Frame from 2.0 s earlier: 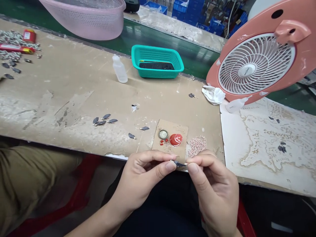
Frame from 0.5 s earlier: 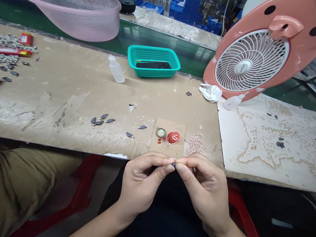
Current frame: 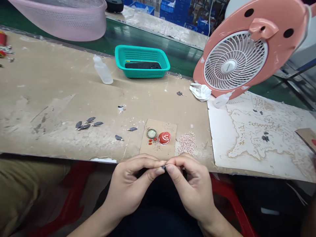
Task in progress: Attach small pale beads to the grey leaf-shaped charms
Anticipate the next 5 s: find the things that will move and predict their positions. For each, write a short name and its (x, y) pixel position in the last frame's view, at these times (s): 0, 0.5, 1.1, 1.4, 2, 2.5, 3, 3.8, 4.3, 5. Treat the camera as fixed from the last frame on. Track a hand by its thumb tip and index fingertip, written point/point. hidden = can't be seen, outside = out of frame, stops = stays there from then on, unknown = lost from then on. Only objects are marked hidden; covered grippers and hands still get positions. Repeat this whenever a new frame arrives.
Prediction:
grey leaf-shaped charm: (163, 167) (94, 120) (95, 117) stops
grey leaf-shaped charm: (118, 138) (118, 138) (118, 138) (118, 138) hidden hidden (149, 158) (170, 169) (170, 168) (164, 165)
small pale bead: hidden (197, 143) (181, 168) (168, 174) (168, 141) (164, 138) (177, 148) (173, 168) (171, 166) hidden
left hand: (163, 169)/(169, 169) (103, 120)/(101, 116) (178, 171)/(179, 174) (168, 171)/(166, 183) (118, 139)/(119, 140) (118, 137)/(125, 134) (147, 156)/(148, 153) (169, 170)/(171, 167) (169, 170)/(172, 167) (163, 165)/(164, 166)
right hand: (168, 165)/(164, 171) (201, 147)/(198, 144) (187, 168)/(185, 169) (174, 177)/(169, 178) (172, 139)/(170, 142) (168, 138)/(167, 140) (180, 146)/(177, 149) (177, 167)/(174, 172) (174, 166)/(171, 172) (170, 165)/(165, 170)

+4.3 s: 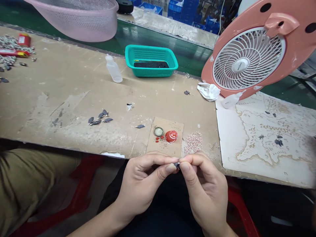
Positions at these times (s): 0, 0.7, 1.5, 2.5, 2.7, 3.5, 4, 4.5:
grey leaf-shaped charm: (177, 165) (171, 162) (105, 112) stops
grey leaf-shaped charm: (140, 126) (140, 126) (140, 126) (140, 126) (140, 126) (134, 126) (146, 149) (171, 167)
small pale bead: hidden hidden (201, 141) (177, 158) (174, 161) (172, 135) (177, 140) (175, 168)
left hand: (176, 166)/(180, 164) (170, 161)/(171, 163) (108, 119)/(100, 105) (171, 156)/(173, 160) (174, 158)/(173, 167) (132, 126)/(136, 127) (143, 148)/(143, 140) (170, 168)/(165, 155)
right hand: (182, 163)/(178, 169) (177, 162)/(172, 167) (203, 143)/(201, 143) (183, 159)/(179, 158) (179, 163)/(175, 164) (175, 137)/(176, 138) (179, 141)/(178, 144) (180, 168)/(176, 171)

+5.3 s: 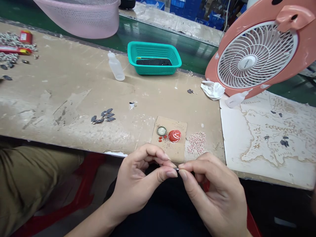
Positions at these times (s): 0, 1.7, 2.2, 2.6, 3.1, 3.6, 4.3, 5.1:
grey leaf-shaped charm: (176, 169) (131, 129) hidden hidden hidden hidden hidden hidden
bunch of grey leaf-shaped charms: (284, 142) (284, 142) (277, 138) (267, 146) (254, 157) (242, 186) (185, 159) (127, 131)
left hand: (176, 169)/(167, 163) (128, 134)/(128, 133) unknown
right hand: (183, 170)/(180, 172) (195, 162)/(192, 146) (263, 134)/(272, 130) unknown

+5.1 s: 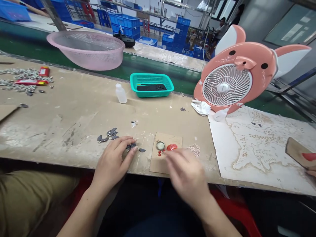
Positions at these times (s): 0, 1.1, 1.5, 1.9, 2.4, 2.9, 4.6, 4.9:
grey leaf-shaped charm: (142, 150) (142, 150) (142, 150) (142, 150) (142, 150) (142, 150) (141, 157) (145, 155)
small pale bead: hidden (211, 160) (201, 177) (191, 172) (178, 176) (177, 170) hidden (184, 148)
left hand: (135, 148)/(136, 142) (179, 170)/(187, 169) (201, 179)/(201, 183) (185, 173)/(187, 176) (168, 177)/(173, 177) (175, 168)/(174, 177) (140, 157)/(141, 156) (140, 157)/(144, 155)
right hand: (170, 159)/(165, 154) (215, 160)/(211, 161) (206, 178)/(203, 178) (195, 173)/(193, 172) (182, 173)/(183, 181) (180, 170)/(179, 177) (192, 154)/(191, 154) (186, 148)/(185, 153)

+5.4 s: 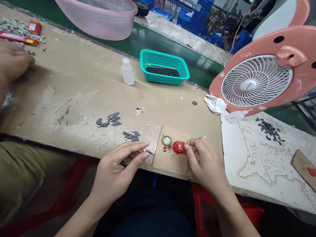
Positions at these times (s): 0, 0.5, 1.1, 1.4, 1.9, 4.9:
grey leaf-shaped charm: (148, 151) (156, 158) (186, 178) (190, 182) (190, 184) hidden
small pale bead: (185, 145) (186, 149) (193, 180) (192, 180) (192, 183) hidden
left hand: (146, 154)/(148, 146) (152, 159)/(157, 156) (181, 179)/(187, 174) (189, 183)/(194, 177) (189, 186)/(194, 182) unknown
right hand: (187, 146)/(186, 149) (189, 147)/(188, 153) (197, 178)/(196, 184) (197, 181)/(194, 186) (197, 182)/(195, 188) (215, 161)/(208, 158)

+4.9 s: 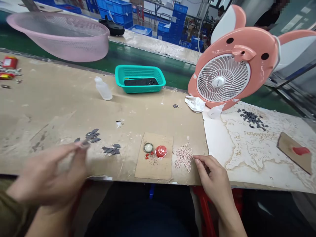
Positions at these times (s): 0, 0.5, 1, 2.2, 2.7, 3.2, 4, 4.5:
grey leaf-shaped charm: hidden hidden hidden hidden hidden (115, 149) (118, 155) (131, 169)
small pale bead: hidden hidden (193, 157) (177, 189) (164, 188) (170, 168) (163, 152) (162, 158)
right hand: (197, 161)/(193, 159) (196, 161)/(194, 162) (196, 158)/(193, 158) (182, 191)/(178, 188) (166, 189)/(165, 195) (172, 169)/(173, 174) (165, 152)/(166, 157) (163, 156)/(167, 164)

